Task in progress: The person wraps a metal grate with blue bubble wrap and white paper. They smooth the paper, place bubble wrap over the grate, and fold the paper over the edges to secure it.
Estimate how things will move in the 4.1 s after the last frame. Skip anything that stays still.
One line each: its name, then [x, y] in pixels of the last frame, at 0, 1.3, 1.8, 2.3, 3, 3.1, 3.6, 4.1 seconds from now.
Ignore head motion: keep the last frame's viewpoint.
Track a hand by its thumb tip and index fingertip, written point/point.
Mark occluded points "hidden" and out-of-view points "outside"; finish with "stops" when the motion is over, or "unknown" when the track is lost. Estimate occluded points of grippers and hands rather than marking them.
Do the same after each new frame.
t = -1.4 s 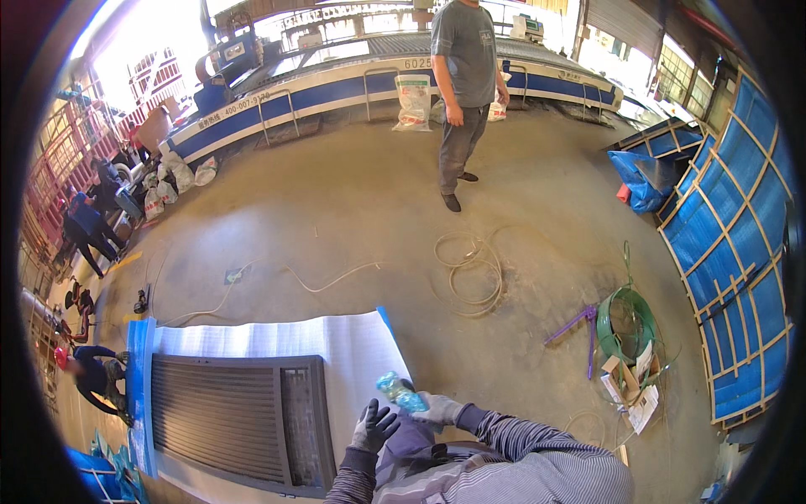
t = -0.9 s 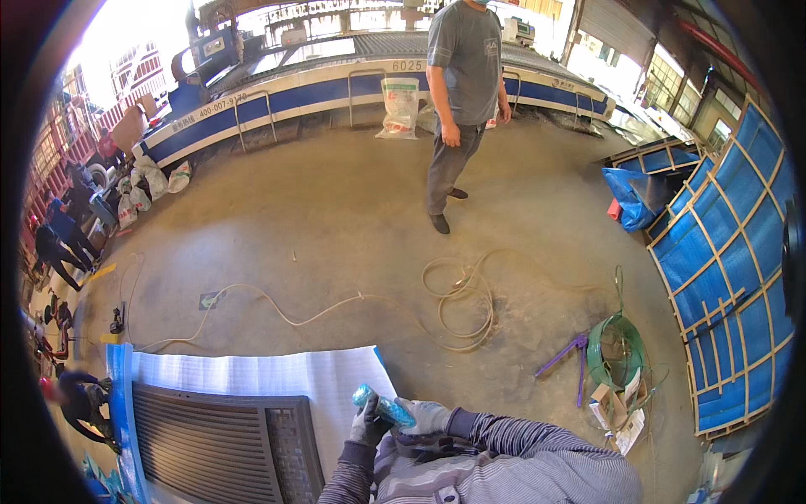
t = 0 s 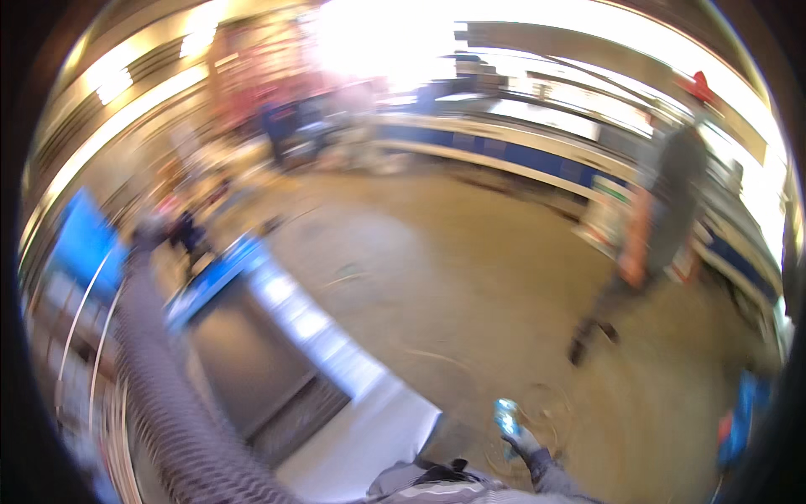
small bundle wrapped in blue bubble wrap: [508, 422] [525, 461] [598, 339] [255, 390] [388, 399] [336, 384] [307, 428] [376, 502]
left hand: [182, 177]/[165, 151] [374, 445]/[372, 445] [431, 389]/[428, 367] [282, 380]/[292, 388] [392, 393]/[391, 397] [356, 378]/[357, 383] [405, 455]/[403, 460] [385, 488]/[379, 488]
right hand: [501, 436]/[504, 430] [523, 466]/[532, 469] [593, 373]/[606, 350] [520, 401]/[522, 406] [500, 412]/[497, 415] [511, 428]/[509, 436] [525, 471]/[522, 484] [517, 475]/[516, 485]

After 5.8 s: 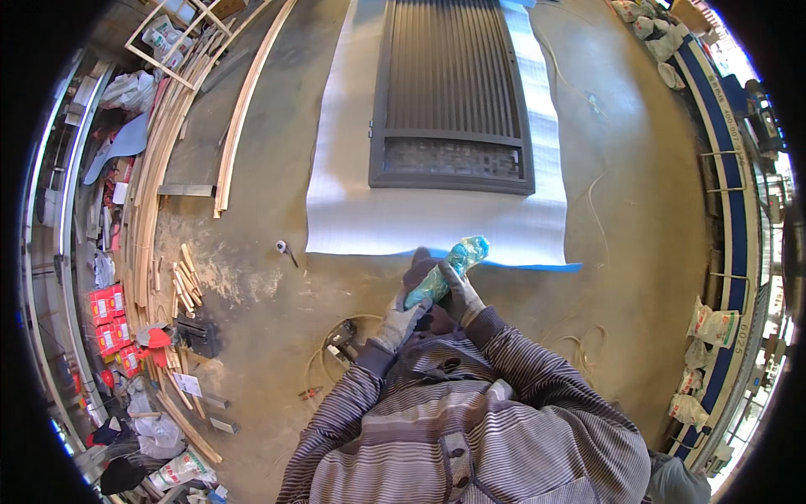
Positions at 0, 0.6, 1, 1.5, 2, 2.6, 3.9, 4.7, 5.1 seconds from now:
small bundle wrapped in blue bubble wrap: [445, 271] [412, 217] [445, 191] [411, 164] [407, 170] [405, 166] [396, 159] stops
large white and blue wrapping sheet: [435, 220] [435, 220] [410, 219] [438, 180] stops
left hand: [428, 305]/[418, 289] [390, 243]/[385, 214] [407, 202]/[400, 182] [394, 176]/[396, 155] [397, 192]/[395, 166] [399, 174]/[390, 151] [379, 161]/[366, 158] [390, 171]/[365, 156] [389, 168]/[366, 157]
right hand: [441, 269]/[434, 261] [403, 244]/[408, 213] [446, 184]/[442, 196] [402, 172]/[412, 163] [409, 179]/[421, 165] [413, 172]/[422, 163] [395, 161]/[403, 160] [396, 161]/[412, 159] [401, 157]/[407, 161]

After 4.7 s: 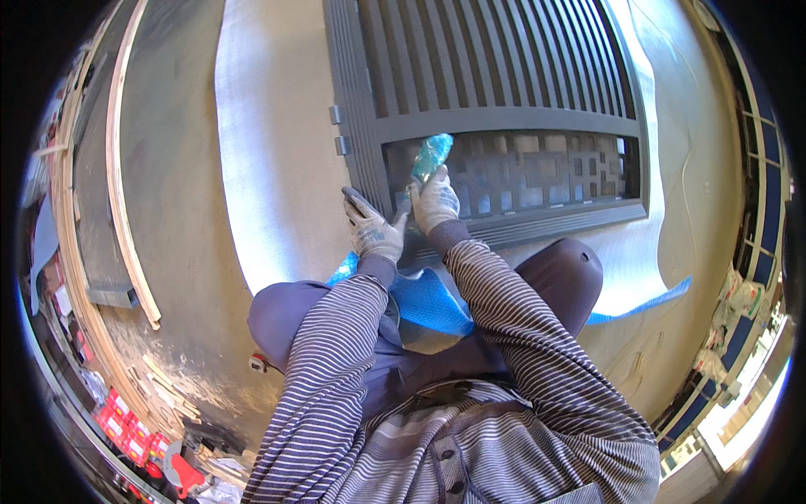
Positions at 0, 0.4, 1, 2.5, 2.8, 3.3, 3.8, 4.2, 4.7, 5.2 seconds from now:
small bundle wrapped in blue bubble wrap: [424, 170] [420, 178] [428, 160] [424, 165] [424, 165] [424, 165] [424, 165] [425, 158] [435, 162] [467, 195]
left hand: [404, 208]/[342, 188] [401, 201]/[342, 186] [436, 203]/[423, 164] [432, 229]/[411, 184] [436, 232]/[410, 182] [433, 246]/[411, 183] [435, 247]/[412, 182] [434, 245]/[412, 189] [432, 243]/[409, 188] [414, 208]/[407, 174]
right hand: [412, 183]/[444, 168] [423, 172]/[435, 174] [457, 218]/[473, 196] [442, 223]/[458, 202] [443, 223]/[456, 202] unknown

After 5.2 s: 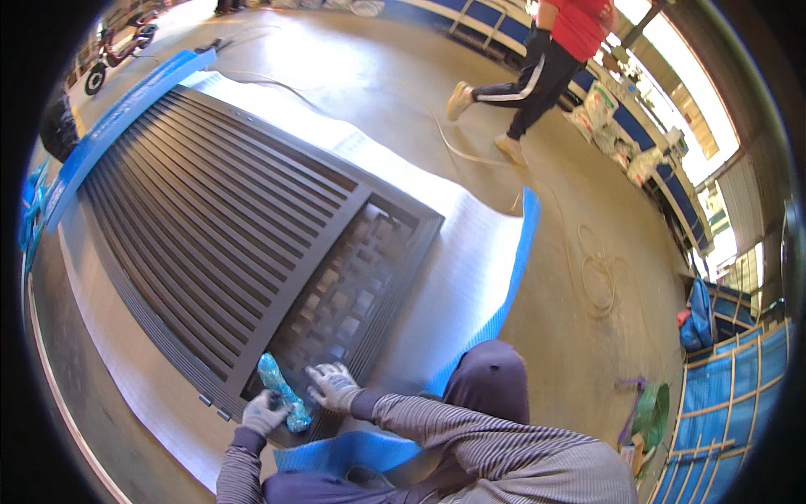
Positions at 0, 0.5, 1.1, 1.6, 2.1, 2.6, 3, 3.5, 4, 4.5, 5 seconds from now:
large white and blue wrapping sheet: [435, 321] [435, 321] [433, 354] [421, 369] [320, 398] [294, 367] [290, 361] [292, 363] [333, 421] [437, 411] [437, 411]
left hand: [296, 411]/[277, 394] [286, 399]/[258, 385] [285, 397]/[256, 387] [286, 395]/[256, 382] [257, 405]/[241, 391] [302, 402]/[268, 372] [317, 395]/[281, 368] [314, 395]/[281, 369] [258, 423]/[214, 410] outside outside
right hand: [310, 391]/[310, 368] [340, 409]/[334, 381] [479, 373]/[523, 373] [471, 367]/[477, 372] [322, 281]/[314, 270] [274, 252]/[279, 252] [266, 259]/[273, 257] [252, 295]/[255, 270] [351, 393]/[314, 348] outside [559, 374]/[537, 352]

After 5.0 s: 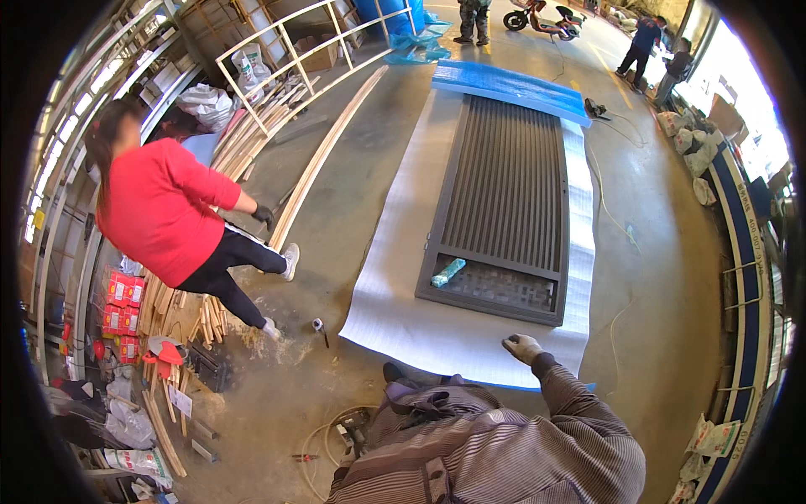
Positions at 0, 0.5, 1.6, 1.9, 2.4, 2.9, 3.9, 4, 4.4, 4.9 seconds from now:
left hand: [357, 442]/[356, 441] [333, 426]/[336, 430] [280, 351]/[284, 358] [280, 344]/[283, 353] [278, 221]/[279, 226] [321, 143]/[318, 151] [318, 125]/[320, 130] [326, 118]/[326, 123] [354, 74]/[348, 79] [397, 42]/[397, 46]
right hand: [503, 342]/[508, 344] [470, 366]/[477, 366] [400, 301]/[412, 308] [388, 291]/[398, 299] [378, 154]/[384, 160] [388, 165]/[393, 168] [403, 77]/[407, 83] [405, 78]/[409, 84] [420, 105]/[418, 111] [424, 90]/[420, 93]

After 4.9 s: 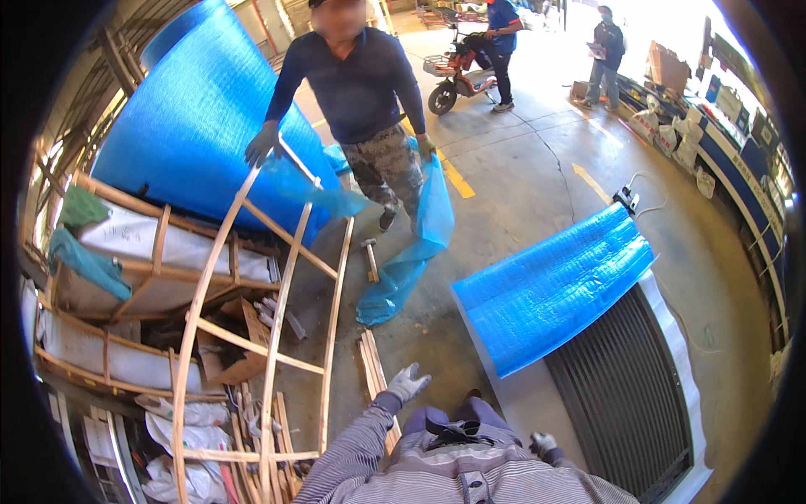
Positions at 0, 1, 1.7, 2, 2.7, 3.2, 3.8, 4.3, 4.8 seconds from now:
loose strip of light blue bubble wrap: [422, 246] [422, 246] [422, 255] [466, 296] [498, 444] [515, 471] outside hidden hidden
left hand: [427, 378]/[413, 364] [438, 257]/[440, 244] [425, 299]/[431, 283] [450, 358]/[462, 345] [459, 394]/[473, 387] [464, 425]/[480, 418] [509, 501]/[523, 491] outside outside
right hand: [533, 433]/[529, 439] [448, 435]/[447, 444] [441, 480]/[434, 481] [472, 468]/[470, 468] [441, 438]/[483, 427] [470, 438]/[488, 433] outside unknown

